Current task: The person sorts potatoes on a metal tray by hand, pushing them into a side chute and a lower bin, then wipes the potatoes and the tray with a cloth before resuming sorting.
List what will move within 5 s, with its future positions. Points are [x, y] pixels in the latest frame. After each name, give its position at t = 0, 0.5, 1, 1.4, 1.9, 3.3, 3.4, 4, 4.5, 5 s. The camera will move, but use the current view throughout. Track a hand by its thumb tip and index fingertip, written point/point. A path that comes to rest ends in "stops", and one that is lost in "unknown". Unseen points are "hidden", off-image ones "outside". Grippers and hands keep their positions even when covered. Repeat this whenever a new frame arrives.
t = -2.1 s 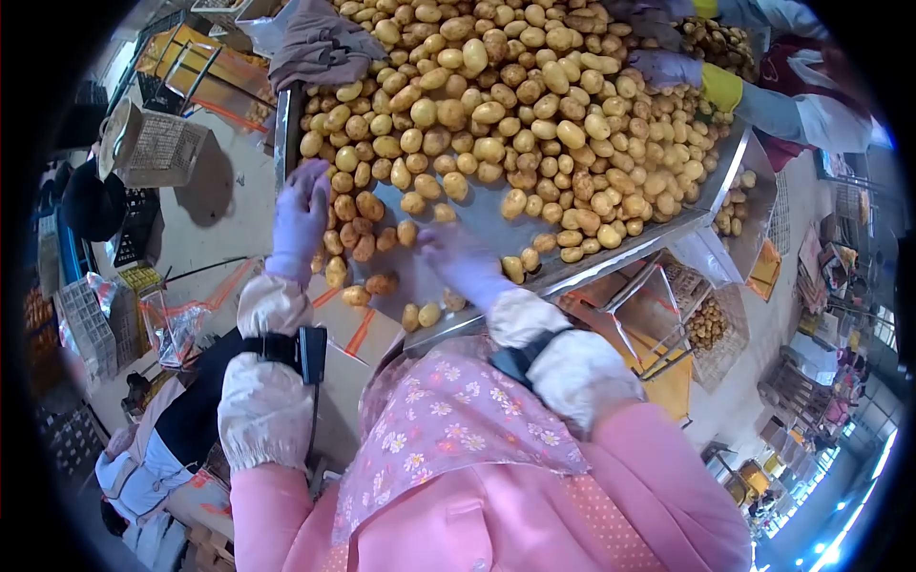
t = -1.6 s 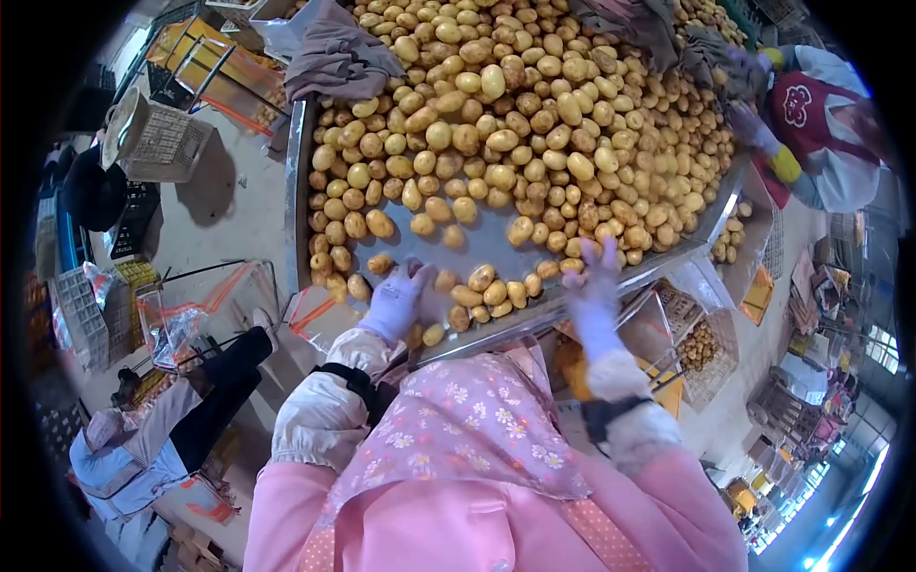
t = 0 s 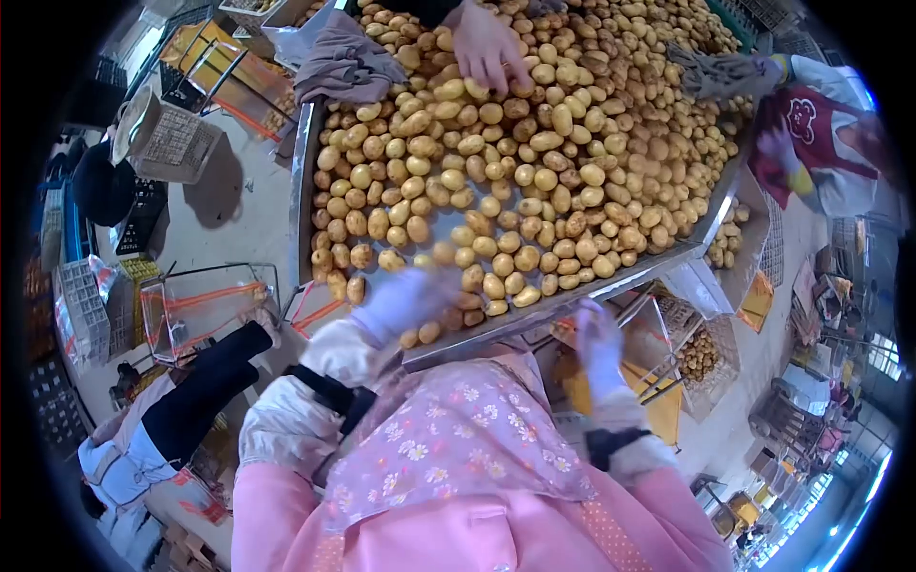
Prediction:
heap of yellow potatoes: [508, 164] [520, 141] [505, 130] [505, 144] [512, 147] [513, 141] [513, 136] [508, 135] [509, 147] [512, 166]
left hand: [441, 295]/[445, 275] [435, 315]/[438, 278] [397, 238]/[399, 206] [403, 297]/[411, 274] [383, 242]/[392, 213] [336, 188]/[325, 163] [369, 172]/[347, 148] [385, 298]/[394, 268] [420, 237]/[418, 200] [377, 300]/[379, 271]
right hand: [576, 317]/[581, 305] [471, 275]/[465, 239] [484, 264]/[469, 230] [467, 289]/[458, 266] [442, 223]/[442, 199] [467, 188]/[477, 146] [443, 207]/[445, 165] [522, 216]/[528, 175] [542, 258]/[542, 220] [467, 279]/[454, 269]

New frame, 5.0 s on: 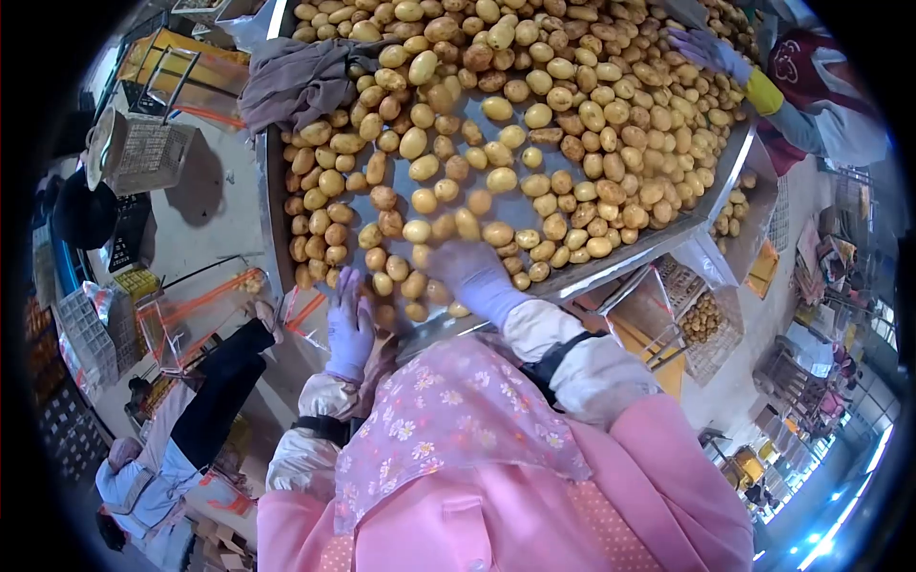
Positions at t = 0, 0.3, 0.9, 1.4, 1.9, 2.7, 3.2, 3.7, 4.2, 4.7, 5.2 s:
heap of yellow potatoes: [494, 143] [493, 137] [478, 123] [485, 131] [479, 125] [496, 136] [502, 114] [527, 130] [499, 120] [489, 105] [503, 126]
left hand: [363, 303]/[360, 273] [394, 279]/[394, 246] [315, 187]/[294, 166] [398, 313]/[406, 280] [368, 176]/[350, 148] [425, 269]/[414, 232] [364, 287]/[373, 265] [366, 208]/[355, 176] [392, 312]/[400, 281] [350, 174]/[329, 150] [397, 285]/[403, 258]
right hand: [453, 271]/[440, 261] [567, 217]/[579, 200] [417, 156]/[432, 106] [475, 266]/[469, 226] [401, 192]/[396, 151] [510, 281]/[511, 253] [414, 195]/[411, 184] [661, 373]/[666, 364] [460, 281]/[447, 249] [423, 236]/[416, 203] [517, 228]/[516, 200]

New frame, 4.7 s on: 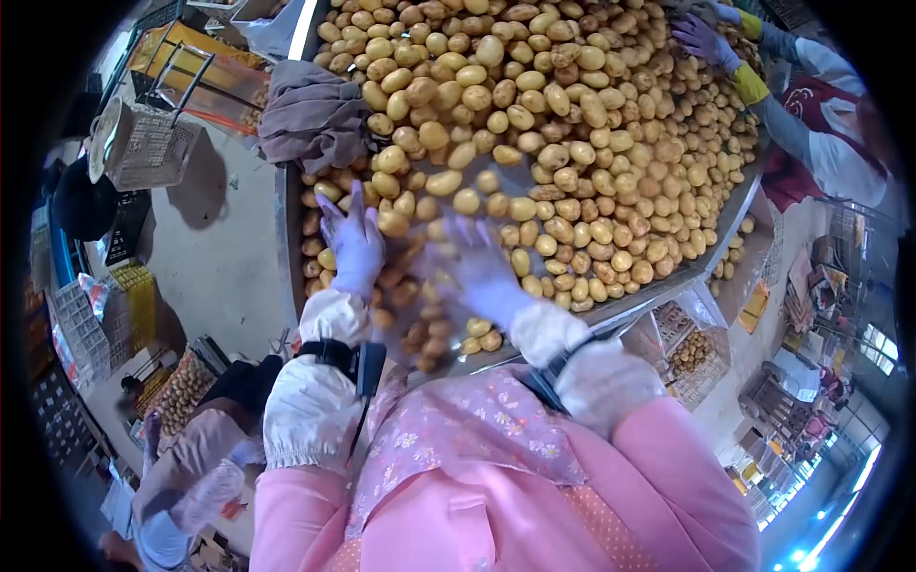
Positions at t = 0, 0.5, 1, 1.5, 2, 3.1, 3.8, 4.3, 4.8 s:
heap of yellow potatoes: [515, 157] [528, 182] [528, 167] [526, 182] [532, 194] [510, 154] [513, 149] [534, 183] [503, 197]
left hand: [372, 214]/[352, 187] [415, 327]/[422, 302] [500, 269]/[511, 252] [442, 295]/[448, 279] [444, 339]/[449, 313] [455, 347]/[463, 314] [399, 219]/[412, 194] [485, 357]/[499, 320] [366, 286]/[355, 263]
right hand: [443, 284]/[437, 250] [532, 281]/[533, 254] [545, 244]/[544, 224] [485, 278]/[485, 245] [630, 349]/[646, 331] [543, 261]/[553, 233] [478, 243]/[477, 204] [525, 325]/[536, 297] [573, 293]/[601, 263]

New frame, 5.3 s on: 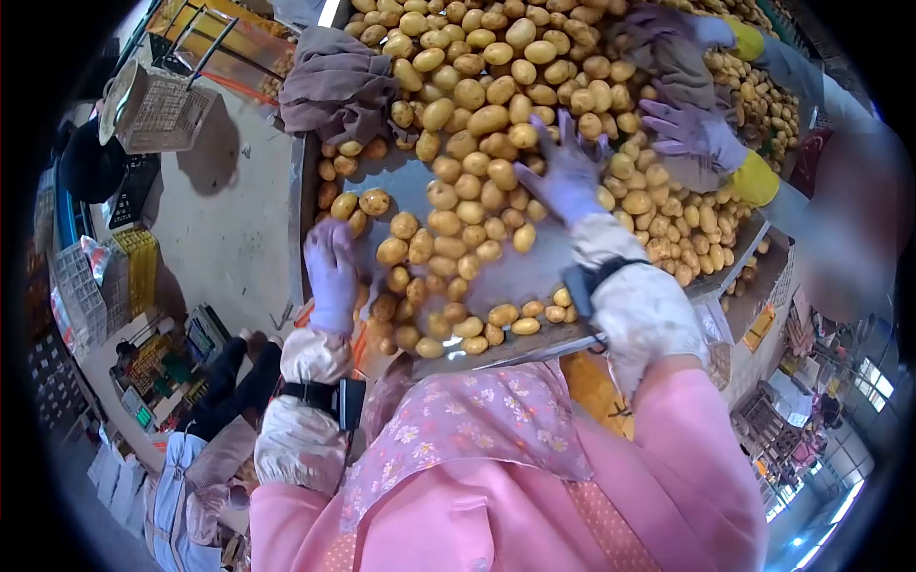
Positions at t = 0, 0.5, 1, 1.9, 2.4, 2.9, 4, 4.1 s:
heap of yellow potatoes: [508, 164] [545, 174] [547, 180] [576, 213] [569, 222] [555, 215] [525, 217] [525, 229]
round yellow potato: hidden hidden hidden [450, 316] [514, 346] hidden hidden hidden
left hand: [343, 236]/[344, 224] [429, 321]/[438, 286] [427, 273]/[437, 243] [447, 301]/[461, 303] [509, 340]/[512, 329] [458, 358]/[477, 338] [425, 350]/[437, 324] [395, 339]/[402, 314]
right hand: [521, 175]/[539, 127] [561, 298]/[572, 265] [556, 176]/[578, 147] [707, 365]/[721, 363] [514, 365]/[539, 332] [600, 291]/[634, 271] [488, 328]/[484, 287] [521, 304]/[526, 270]

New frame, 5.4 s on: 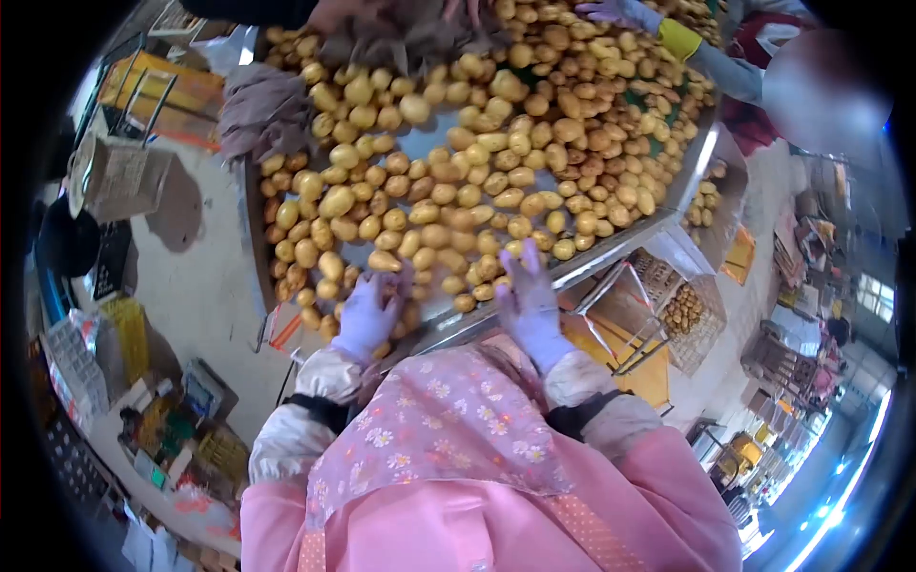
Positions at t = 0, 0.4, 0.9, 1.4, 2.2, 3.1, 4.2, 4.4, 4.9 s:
heap of yellow potatoes: [472, 172] [512, 162] [458, 151] [437, 126] [471, 149] [471, 149] [444, 112] [451, 123] [455, 143]
left hand: [394, 297]/[396, 275] [393, 245]/[399, 217] [409, 341]/[421, 312] [339, 256]/[341, 228] [489, 295]/[496, 299] [480, 304]/[495, 261] [351, 194]/[349, 160] [372, 234]/[368, 193] [381, 295]/[374, 266]
right hand: [491, 294]/[493, 259] [597, 266]/[605, 242] [558, 223]/[564, 198] [419, 184]/[411, 172] [501, 325]/[503, 295] [487, 265]/[481, 249] [374, 143]/[368, 112] [446, 209]/[435, 179] [495, 281]/[490, 255]

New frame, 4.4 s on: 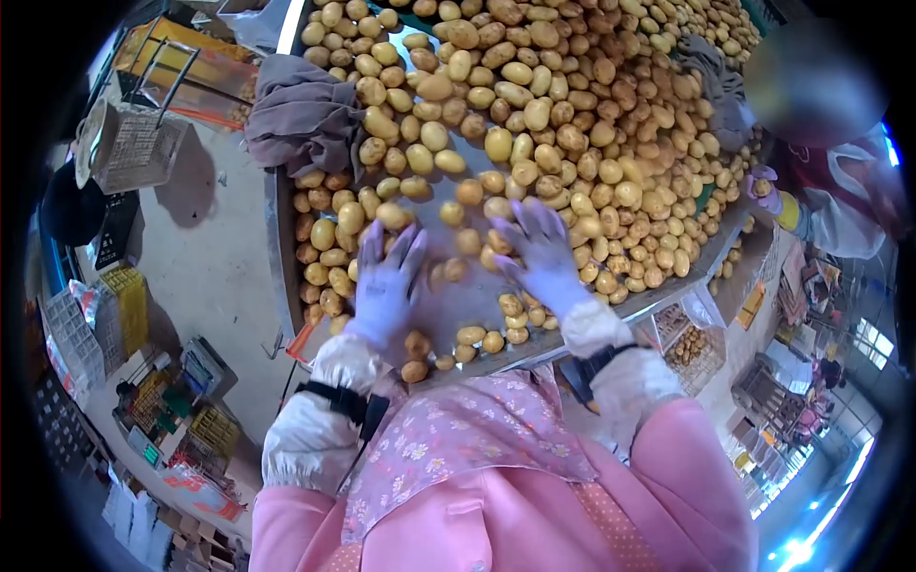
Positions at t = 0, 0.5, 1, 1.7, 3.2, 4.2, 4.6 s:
heap of yellow potatoes: [515, 164] [516, 187] [538, 204] [548, 159] [531, 198] [495, 187] [495, 164]
left hand: [421, 275]/[420, 232] [421, 334]/[417, 305] [466, 378]/[486, 357] [396, 332]/[381, 302] [488, 349]/[510, 328] [382, 276]/[383, 240] [419, 282]/[426, 250]
right hand: [499, 258]/[492, 225] [535, 331]/[534, 306] [536, 287]/[555, 260] [420, 280]/[408, 265] [695, 376]/[700, 369] [508, 277]/[524, 243] [534, 162]/[560, 128]

